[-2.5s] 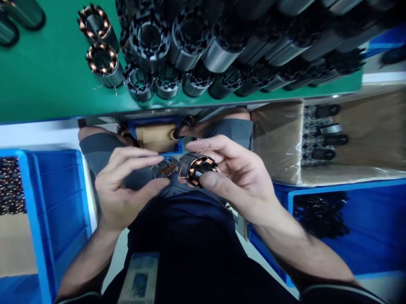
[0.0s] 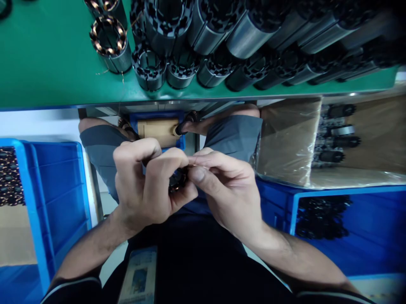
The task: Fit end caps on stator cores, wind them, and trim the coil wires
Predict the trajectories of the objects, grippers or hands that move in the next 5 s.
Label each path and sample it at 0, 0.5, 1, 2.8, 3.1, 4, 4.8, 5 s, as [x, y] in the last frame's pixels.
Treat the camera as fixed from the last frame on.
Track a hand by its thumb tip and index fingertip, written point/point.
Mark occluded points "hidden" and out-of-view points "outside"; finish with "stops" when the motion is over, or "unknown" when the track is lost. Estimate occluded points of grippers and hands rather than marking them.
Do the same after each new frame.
copper-wound stator core: [178, 178] [185, 179] [190, 193] [66, 5] stops
copper-wound stator core: hidden hidden hidden hidden [194, 181] [198, 171] [194, 184] [190, 189]
left hand: [195, 171]/[183, 158] [179, 167]/[190, 169] [201, 208]/[206, 187] outside [190, 196]/[191, 183] [179, 166]/[175, 172] [198, 210]/[184, 164] [202, 202]/[202, 170]
right hand: [182, 175]/[185, 168] [200, 188]/[205, 192] [220, 215]/[218, 196] [193, 194]/[191, 201] [193, 185]/[181, 143] [196, 181]/[194, 140] [192, 192]/[189, 144] [185, 194]/[186, 166]

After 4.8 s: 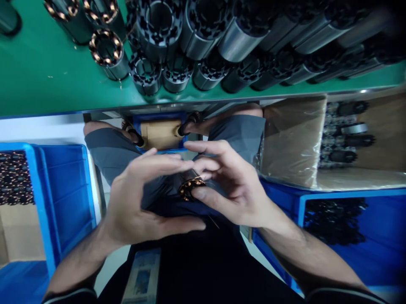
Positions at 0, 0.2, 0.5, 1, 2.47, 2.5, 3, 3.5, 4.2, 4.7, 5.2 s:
copper-wound stator core: [191, 185] [188, 190] [181, 186] [182, 170] [184, 189] [183, 185] [184, 186] [186, 186] [123, 164] [75, 53] [75, 53]
copper-wound stator core: [8, 19] [8, 19] [8, 19] [8, 19] [8, 19] [8, 19] [8, 19] [8, 19] [8, 19] outside [174, 179]
left hand: [195, 211]/[179, 166] [199, 202]/[197, 171] [200, 191]/[191, 171] [208, 178]/[198, 157] [194, 205]/[204, 182] [193, 202]/[201, 177] [190, 196]/[195, 178] [190, 197]/[195, 180] [127, 168]/[121, 169] [6, 42]/outside [163, 185]/[122, 137]
right hand: [188, 193]/[183, 146] [181, 195]/[181, 168] [236, 155]/[233, 160] [201, 176]/[206, 173] unknown

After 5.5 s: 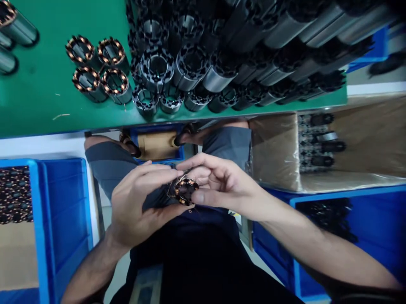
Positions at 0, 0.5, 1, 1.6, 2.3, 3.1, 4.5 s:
copper-wound stator core: [185, 190] [192, 186] [213, 165] [192, 188] [189, 192] [179, 192] [171, 192]
left hand: [187, 201]/[177, 178] [182, 199]/[172, 185] [174, 194]/[176, 201] [177, 180]/[177, 177] [206, 215]/[197, 166] [197, 204]/[184, 176] [197, 196]/[182, 175]
right hand: [188, 207]/[175, 172] [195, 190]/[185, 176] [215, 169]/[205, 151] [195, 199]/[188, 178] [190, 204]/[187, 157] [213, 175]/[212, 167] [195, 188]/[197, 191]

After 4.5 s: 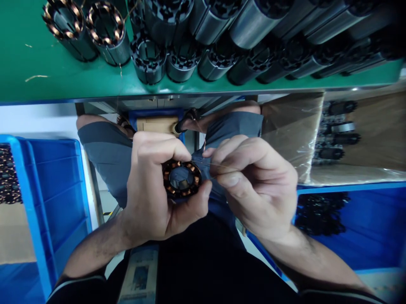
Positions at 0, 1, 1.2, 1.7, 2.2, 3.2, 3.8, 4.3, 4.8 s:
copper-wound stator core: [181, 178] [170, 172] [183, 185] [187, 195] [189, 192] [201, 186] [191, 191] outside outside
left hand: [210, 184]/[194, 158] [194, 181]/[195, 181] [205, 185]/[197, 157] [188, 189]/[192, 185] [197, 204]/[207, 185] [193, 197]/[219, 194] [191, 201]/[197, 183] outside outside
right hand: [208, 175]/[210, 178] [184, 188]/[201, 184] [197, 190]/[207, 193] [195, 198]/[208, 199] [223, 219]/[225, 190] [210, 212]/[234, 207] [211, 196]/[246, 202] [197, 194]/[188, 195] [191, 193]/[188, 198]

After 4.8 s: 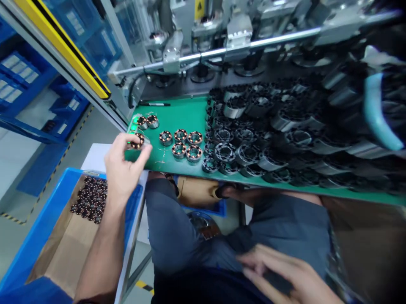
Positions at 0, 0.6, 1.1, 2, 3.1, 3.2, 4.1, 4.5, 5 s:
copper-wound stator core: [137, 141] [235, 232] [270, 221] [262, 228] [253, 240] [247, 237] [225, 225] [222, 227] [226, 238]
left hand: [153, 147]/[145, 143] [245, 258]/[240, 225] [215, 229]/[215, 232] [237, 232]/[229, 227] [219, 212]/[213, 215] [241, 253]/[217, 211] [247, 234]/[228, 214] [247, 235]/[228, 218] [230, 219]/[238, 237]
right hand: [240, 263]/[236, 268] [240, 236]/[237, 224] [274, 224]/[272, 210] [262, 238]/[265, 219] [251, 255]/[253, 220] [249, 255]/[249, 215] [237, 233]/[243, 237] [227, 229]/[225, 212] [244, 246]/[248, 251]

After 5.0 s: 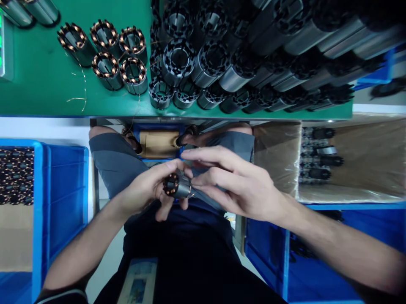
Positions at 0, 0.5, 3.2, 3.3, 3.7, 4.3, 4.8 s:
copper-wound stator core: [177, 186] [186, 201] [79, 78] stops
copper-wound stator core: [17, 12] hidden outside outside [183, 177] [214, 155] [202, 174]
left hand: [179, 166]/[188, 181] [198, 208]/[201, 195] outside outside [183, 189]/[190, 164] [170, 172]/[171, 172] [175, 166]/[173, 164]
right hand: [193, 189]/[195, 192] [210, 201]/[215, 180] unknown

